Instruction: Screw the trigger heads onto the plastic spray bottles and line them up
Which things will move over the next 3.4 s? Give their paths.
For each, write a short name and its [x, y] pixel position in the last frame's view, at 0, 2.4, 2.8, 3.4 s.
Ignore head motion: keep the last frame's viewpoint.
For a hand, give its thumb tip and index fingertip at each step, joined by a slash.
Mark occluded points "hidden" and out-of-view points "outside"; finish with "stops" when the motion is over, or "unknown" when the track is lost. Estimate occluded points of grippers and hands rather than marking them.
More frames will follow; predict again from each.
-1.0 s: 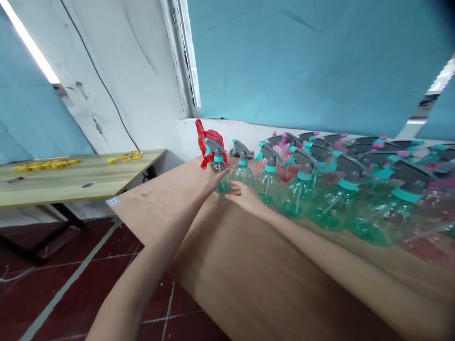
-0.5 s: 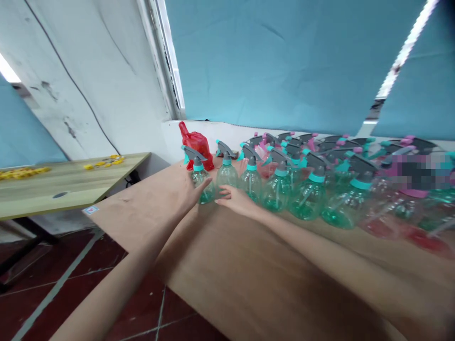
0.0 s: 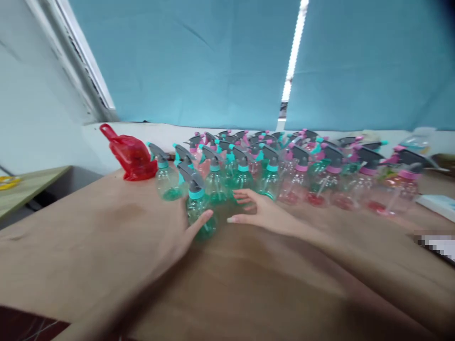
right hand: [231, 222]/[232, 194] [313, 194]/[312, 197] [312, 190]/[313, 200] [314, 194]/[306, 190]

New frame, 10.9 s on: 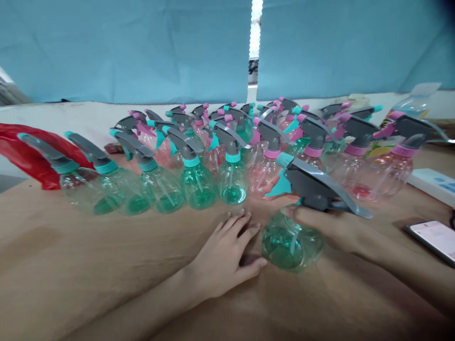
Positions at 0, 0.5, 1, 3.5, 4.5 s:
green spray bottle with grey and teal trigger: [296, 224] [297, 226] [296, 225] [296, 229] outside
left hand: [265, 265]/[260, 230] [265, 266]/[260, 228] [265, 265]/[260, 231] [267, 269]/[262, 222] [51, 316]/[34, 272]
right hand: [292, 210]/[295, 207] [287, 207]/[283, 206] [283, 208]/[269, 198] [280, 207]/[262, 200] outside/[1, 263]

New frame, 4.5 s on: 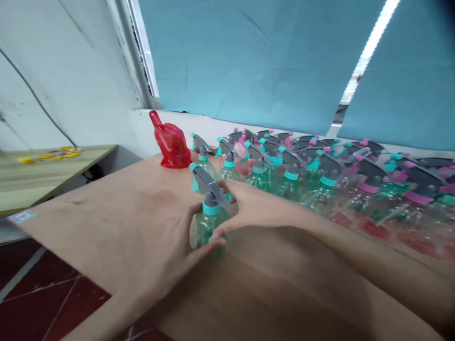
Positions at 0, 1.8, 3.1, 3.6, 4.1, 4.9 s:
green spray bottle with grey and teal trigger: [211, 220] hidden [179, 163] stops
green spray bottle with grey and teal trigger: [205, 162] [200, 175] [361, 258] [386, 251] [411, 245] [403, 241]
right hand: [213, 236]/[208, 194] [188, 169]/[191, 169] [358, 234]/[340, 212] unknown

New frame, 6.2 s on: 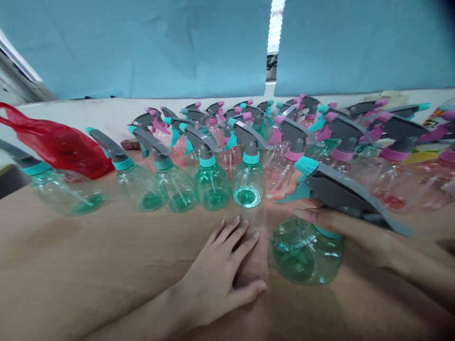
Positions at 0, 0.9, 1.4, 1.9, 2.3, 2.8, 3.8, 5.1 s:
right hand: [295, 212]/[282, 205] [283, 214]/[273, 187] [294, 212]/[279, 218] unknown

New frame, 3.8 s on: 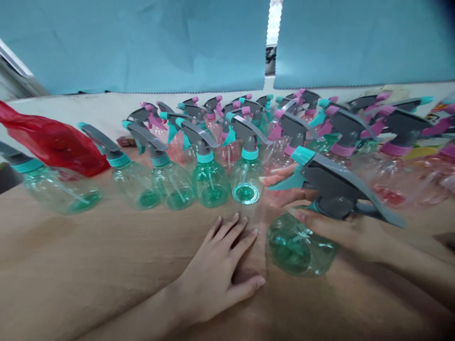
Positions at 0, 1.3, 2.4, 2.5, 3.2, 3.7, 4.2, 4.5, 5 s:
green spray bottle with grey and teal trigger: hidden [308, 226] [309, 229] [310, 229] [311, 230] [311, 230] [312, 231] [316, 232] [322, 255]
left hand: [264, 284]/[259, 233] [264, 285]/[259, 233] [263, 280]/[256, 232] [263, 278]/[255, 232] [261, 272]/[252, 229] unknown

